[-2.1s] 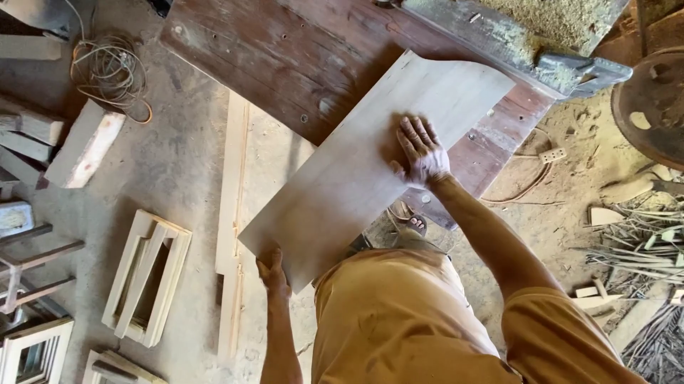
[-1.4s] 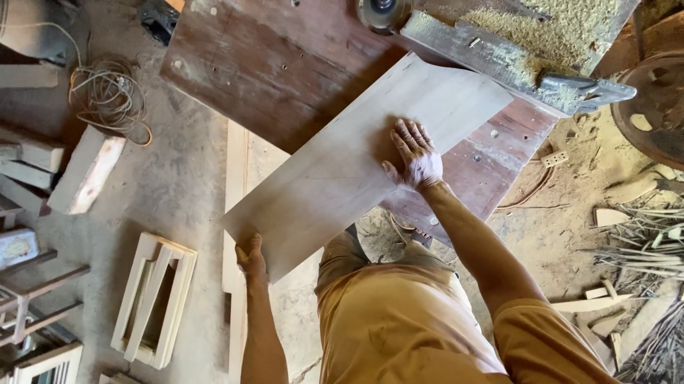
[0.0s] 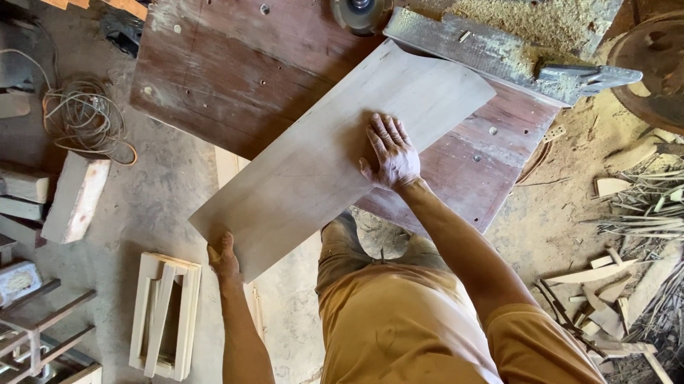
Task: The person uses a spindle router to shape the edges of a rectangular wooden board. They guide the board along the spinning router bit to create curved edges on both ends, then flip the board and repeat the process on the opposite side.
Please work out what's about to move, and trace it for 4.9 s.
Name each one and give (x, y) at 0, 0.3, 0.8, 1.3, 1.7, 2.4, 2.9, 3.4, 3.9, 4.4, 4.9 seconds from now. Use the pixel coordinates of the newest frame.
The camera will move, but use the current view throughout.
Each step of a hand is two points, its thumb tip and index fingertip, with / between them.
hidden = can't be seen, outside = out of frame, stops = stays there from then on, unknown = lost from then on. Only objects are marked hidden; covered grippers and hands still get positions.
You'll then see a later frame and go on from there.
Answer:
pale wooden board with a curved end: (328, 159) (326, 158) (320, 155) (315, 152) (313, 152) (311, 149) (309, 146) (307, 145) (307, 145) (304, 144) (298, 143)
left hand: (234, 231)/(224, 234) (230, 228)/(220, 232) (223, 229)/(213, 230) (219, 226)/(208, 228) (216, 222)/(206, 225) (211, 219)/(202, 221) (210, 216)/(202, 218) (207, 215)/(200, 217) (203, 213)/(197, 217) stops
right hand: (360, 161)/(367, 127) (357, 161)/(364, 126) (350, 158)/(356, 123) (346, 156)/(351, 121) (343, 154)/(349, 120) (340, 152)/(345, 117) (339, 151)/(344, 116) (337, 150)/(342, 114) (336, 149)/(341, 114) (332, 147)/(337, 114) (329, 145)/(332, 112)

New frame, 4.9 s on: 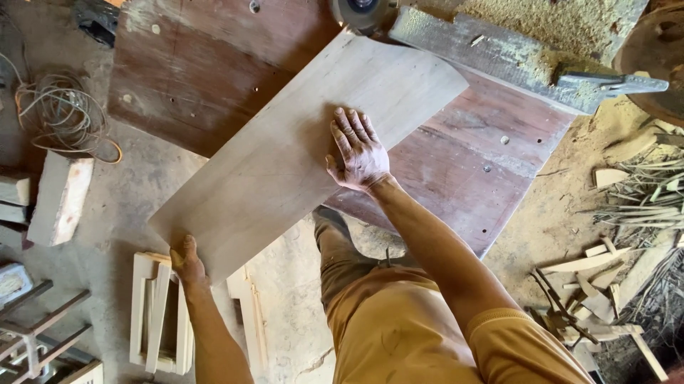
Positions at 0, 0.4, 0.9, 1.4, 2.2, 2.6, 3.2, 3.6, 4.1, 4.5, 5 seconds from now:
pale wooden board with a curved end: (295, 154) (289, 152) (285, 147) (280, 140) (268, 133) (264, 131) (261, 128) (260, 125) (257, 122) stops
left hand: (193, 231)/(187, 234) (183, 230)/(177, 233) (177, 222)/(170, 226) (170, 213)/(164, 216) (154, 199)/(149, 203) (147, 194)/(143, 198) (143, 188)/(138, 192) (139, 189)/(134, 191) (136, 184)/(132, 188) (134, 185)/(129, 188) (132, 183)/(127, 184)
right hand: (328, 157)/(331, 123) (322, 154)/(324, 120) (317, 152)/(320, 117) (311, 148)/(314, 112) (301, 143)/(306, 107) (297, 141)/(303, 105) (293, 139)/(299, 102) (292, 137)/(298, 99) (290, 136)/(295, 98) stops

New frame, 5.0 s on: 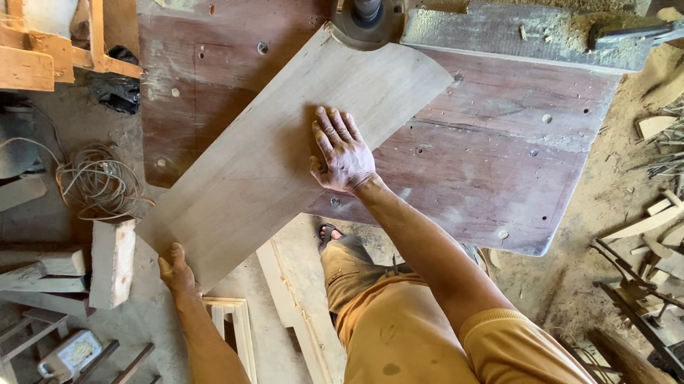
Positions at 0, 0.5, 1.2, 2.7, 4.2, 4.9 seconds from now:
pale wooden board with a curved end: (282, 156) (279, 156) (278, 155) (274, 162) (275, 169) (275, 174)
left hand: (180, 242)/(176, 244) (180, 242)/(178, 246) (178, 243)/(176, 248) (185, 257)/(182, 261) (188, 271)/(191, 276) (195, 279)/(196, 282)
right hand: (315, 162)/(314, 124) (313, 163)/(312, 125) (310, 162)/(308, 124) (306, 164)/(302, 127) (303, 166)/(299, 131) (303, 168)/(298, 135)

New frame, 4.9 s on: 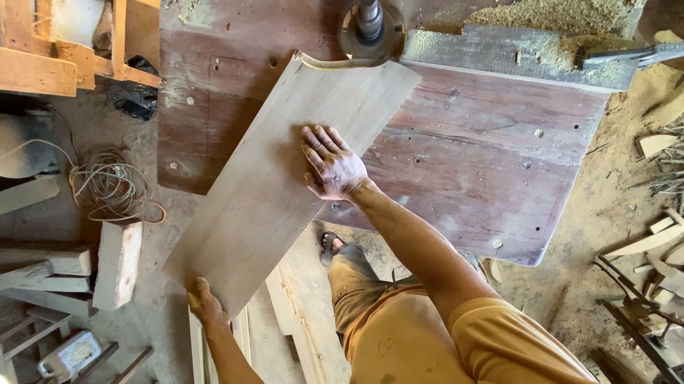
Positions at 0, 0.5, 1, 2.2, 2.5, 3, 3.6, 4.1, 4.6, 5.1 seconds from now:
pale wooden board with a curved end: (280, 179) (280, 181) (281, 184) (279, 189) (280, 191) (280, 192) (281, 194) stops
left hand: (199, 278)/(199, 281) (204, 283)/(204, 286) (208, 288)/(205, 289) (215, 296)/(208, 299) (218, 299)/(209, 302) (222, 301)/(219, 303) (225, 305)/(223, 305) (228, 308)/(226, 307) (232, 311)/(228, 311) (234, 314)/(229, 315)
right hand: (306, 174)/(302, 142) (305, 175)/(300, 144) (306, 177)/(299, 146) (304, 179)/(297, 148) (305, 180)/(296, 150) (305, 181)/(294, 151) (305, 181)/(293, 152) (304, 181)/(292, 153) stops

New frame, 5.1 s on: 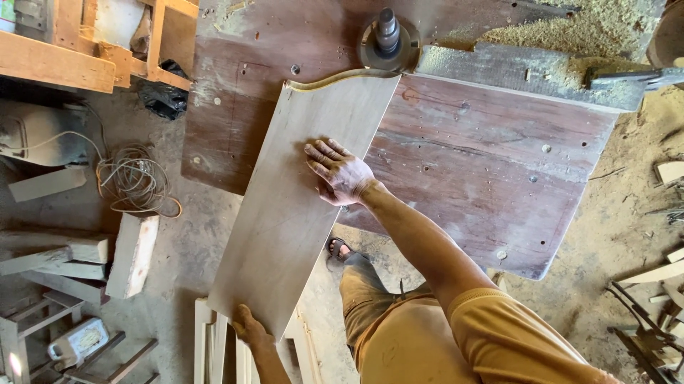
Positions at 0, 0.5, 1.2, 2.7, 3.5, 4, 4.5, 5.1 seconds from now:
pale wooden board with a curved end: (295, 197) (294, 200) (294, 200) (313, 251) (316, 257) (350, 269) (435, 256) (646, 198)
left hand: (242, 305)/(236, 306) (245, 307)/(242, 307) (249, 311)/(244, 312) (318, 362)/(321, 358) (325, 378)/(314, 377) (403, 368)/(413, 344) outside (582, 198)/(556, 189)
right hand: (317, 185)/(305, 158) (316, 187)/(305, 158) (317, 189)/(303, 159) (324, 208)/(311, 186) (404, 155)/(426, 115) (574, 256)/(568, 255) (569, 281)/(565, 284) outside

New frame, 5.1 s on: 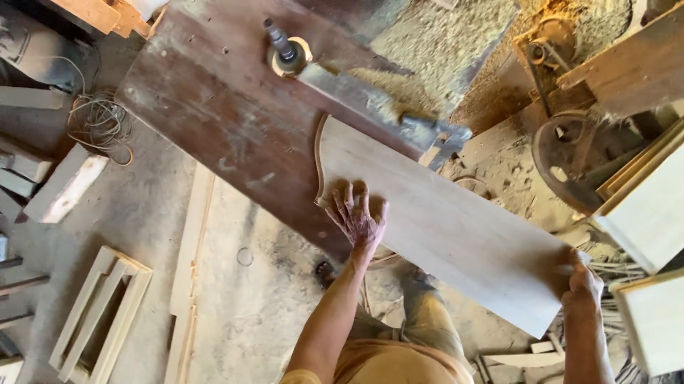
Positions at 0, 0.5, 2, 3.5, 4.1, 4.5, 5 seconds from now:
pale wooden board with a curved end: (440, 224) (437, 200) (389, 173) (374, 164) (367, 160) (362, 154) (354, 152)
left hand: (384, 200)/(364, 184) (385, 170)/(365, 157) (338, 135)/(321, 125) (322, 125)/(308, 114) (316, 121)/(302, 111) (311, 118)/(296, 107) (304, 115)/(287, 103)
right hand: (571, 246)/(575, 265) (558, 233)/(558, 242) (507, 203)/(510, 213) (495, 198)/(495, 207) (489, 195)/(491, 205) (483, 188)/(488, 199) (471, 185)/(475, 193)

